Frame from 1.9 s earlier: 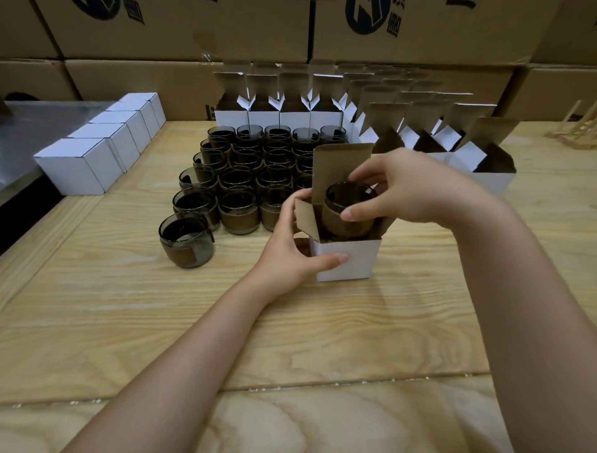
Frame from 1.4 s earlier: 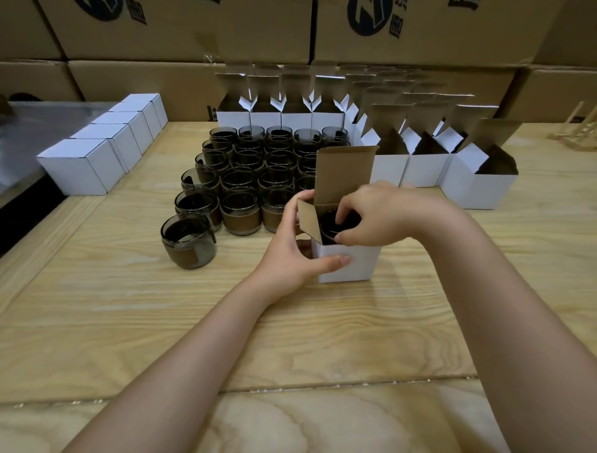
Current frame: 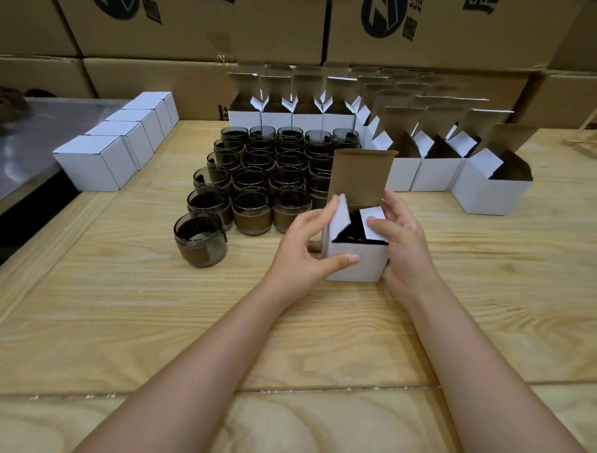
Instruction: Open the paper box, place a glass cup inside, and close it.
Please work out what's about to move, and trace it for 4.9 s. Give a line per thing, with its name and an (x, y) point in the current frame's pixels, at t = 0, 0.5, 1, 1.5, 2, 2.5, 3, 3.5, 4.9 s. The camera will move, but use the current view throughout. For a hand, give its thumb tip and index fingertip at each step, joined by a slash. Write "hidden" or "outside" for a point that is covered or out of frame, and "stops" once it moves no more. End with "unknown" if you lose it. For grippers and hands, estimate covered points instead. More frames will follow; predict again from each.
white paper box: (356, 248) (358, 246) (356, 243) (356, 244) (353, 250) (331, 275) (123, 317) (62, 217) (66, 186)
left hand: (356, 258)/(334, 193) (359, 255)/(338, 211) (354, 255)/(320, 221) (356, 256)/(344, 220) (362, 242)/(337, 231) (358, 283)/(316, 263) (103, 331)/(99, 295) (28, 218)/(24, 209) (315, 228)/(324, 237)
right hand: (366, 223)/(369, 186) (359, 227)/(370, 208) (356, 235)/(364, 213) (369, 227)/(360, 230) (372, 232)/(354, 204) (375, 204)/(354, 206) (370, 208)/(355, 204) (369, 210)/(351, 207) (366, 214)/(351, 210)

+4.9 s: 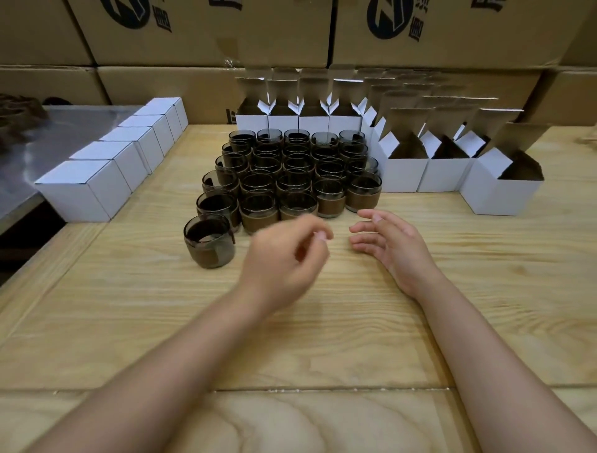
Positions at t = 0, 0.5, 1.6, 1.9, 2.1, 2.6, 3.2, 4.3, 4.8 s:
white paper box: (502, 184) (501, 174) (447, 222) (366, 244) (360, 251) (359, 260) (360, 265) hidden hidden
smoked glass cup with brown sleeve: (209, 241) (209, 241) (209, 241) (209, 241) (209, 241) (209, 241) (209, 241) (203, 240) (216, 257)
left hand: (321, 230)/(330, 239) (322, 242)/(327, 251) (327, 236)/(330, 235) (342, 240)/(342, 195) (347, 244)/(349, 196) (360, 273)/(330, 210) (351, 281)/(332, 206) unknown
right hand: (372, 215)/(358, 212) (460, 185)/(485, 174) (419, 211)/(428, 228) (339, 244)/(350, 254) (340, 250)/(357, 245) (406, 222)/(388, 218) (406, 240)/(375, 204) (193, 234)/(194, 223) (195, 252)/(218, 238)

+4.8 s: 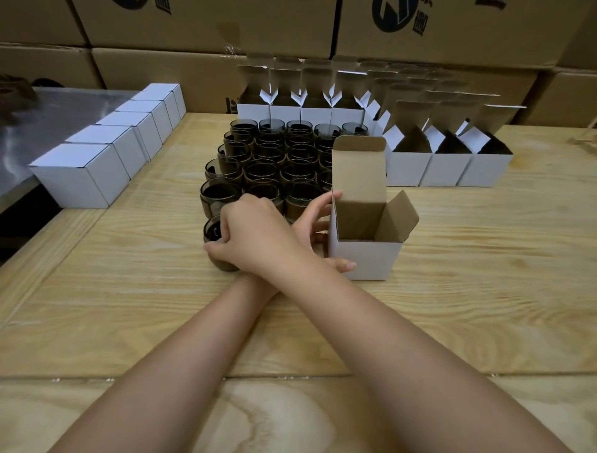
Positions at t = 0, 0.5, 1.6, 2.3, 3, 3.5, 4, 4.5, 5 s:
smoked glass cup with brown sleeve: (222, 245) (271, 174) (361, 220) (360, 225) hidden hidden hidden hidden hidden
right hand: (201, 240)/(224, 226) (267, 167)/(258, 132) (362, 231)/(329, 217) (419, 175)/(410, 145) (366, 209)/(376, 171) (370, 221)/(371, 201) (366, 238)/(368, 214) (376, 227)/(363, 225) (384, 224)/(369, 188)

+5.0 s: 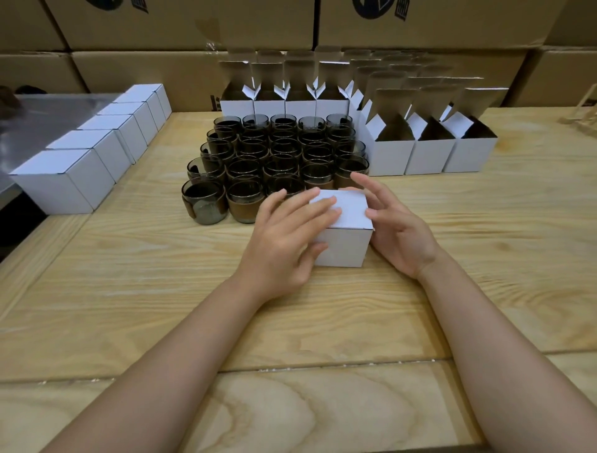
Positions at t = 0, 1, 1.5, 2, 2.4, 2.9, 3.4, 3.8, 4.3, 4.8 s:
white paper box: (341, 230) (118, 256) (38, 215) (43, 206) (30, 208) stops
white paper box: (388, 149) (388, 149) (388, 149) (388, 149) (388, 149) (388, 149) (389, 153) (406, 179) (333, 223) (337, 227)
left hand: (323, 239)/(332, 207) (130, 253)/(95, 255) (34, 217)/(1, 215) (57, 204)/(20, 192) (303, 217)/(308, 217) (310, 234)/(314, 231) (308, 233)/(312, 229) (308, 231)/(312, 227) (329, 240)/(323, 180) (330, 242)/(314, 184)
right hand: (363, 214)/(347, 179) (389, 187)/(363, 182) (387, 189)/(361, 182) (383, 190)/(359, 184) (383, 190)/(360, 185) (391, 161)/(391, 139) (394, 144)/(390, 147) (420, 167)/(421, 168) (331, 233)/(332, 229) (374, 185)/(358, 171)

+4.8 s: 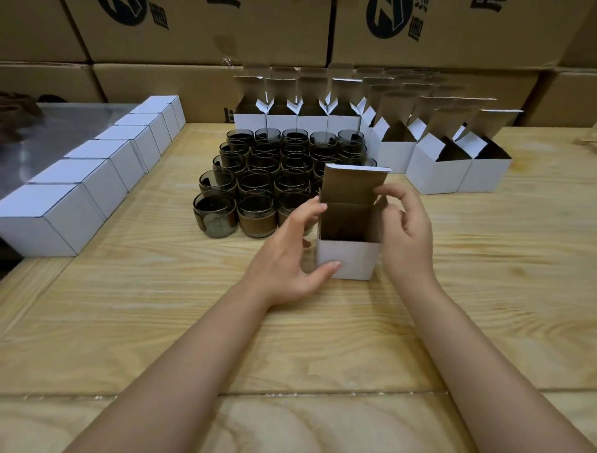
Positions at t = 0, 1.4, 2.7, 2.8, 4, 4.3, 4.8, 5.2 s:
white paper box: (349, 248) (359, 259) (356, 260) (357, 260) (343, 244) stops
smoked glass cup with brown sleeve: (292, 206) (292, 206) (297, 204) (297, 190) (345, 226) (344, 226) (340, 221) hidden
left hand: (341, 263)/(327, 204) (344, 282)/(335, 206) (345, 278)/(332, 205) (344, 276)/(331, 203) (335, 261)/(311, 191) (336, 261)/(312, 191) (332, 259)/(308, 189) (331, 258)/(335, 215)
right hand: (388, 206)/(372, 191) (403, 221)/(370, 198) (285, 199)/(293, 178) (282, 183)/(291, 165) (317, 229)/(346, 202) (314, 216)/(345, 196) (360, 204)/(355, 189) (356, 209)/(354, 183)

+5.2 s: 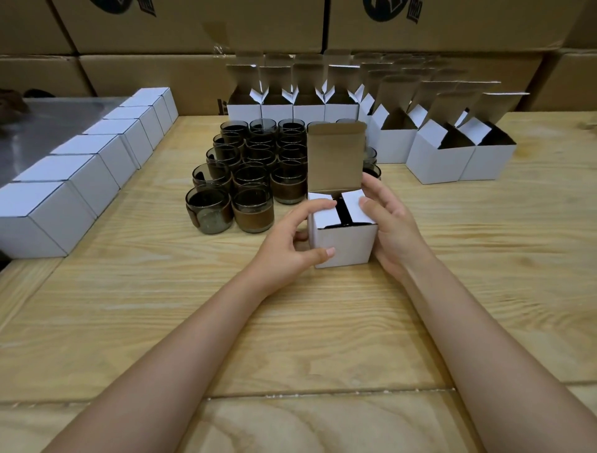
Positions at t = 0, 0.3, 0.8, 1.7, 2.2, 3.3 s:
white paper box: (342, 234) (344, 233) (344, 231) (341, 229) (316, 245) outside
left hand: (331, 253)/(334, 207) (335, 251)/(330, 202) (330, 253)/(319, 208) (330, 247)/(337, 208) (346, 250)/(301, 241) outside
right hand: (356, 200)/(353, 173) (355, 198)/(359, 185) (350, 213)/(358, 196) (369, 210)/(356, 207) (346, 222)/(325, 206) (361, 211)/(340, 206)

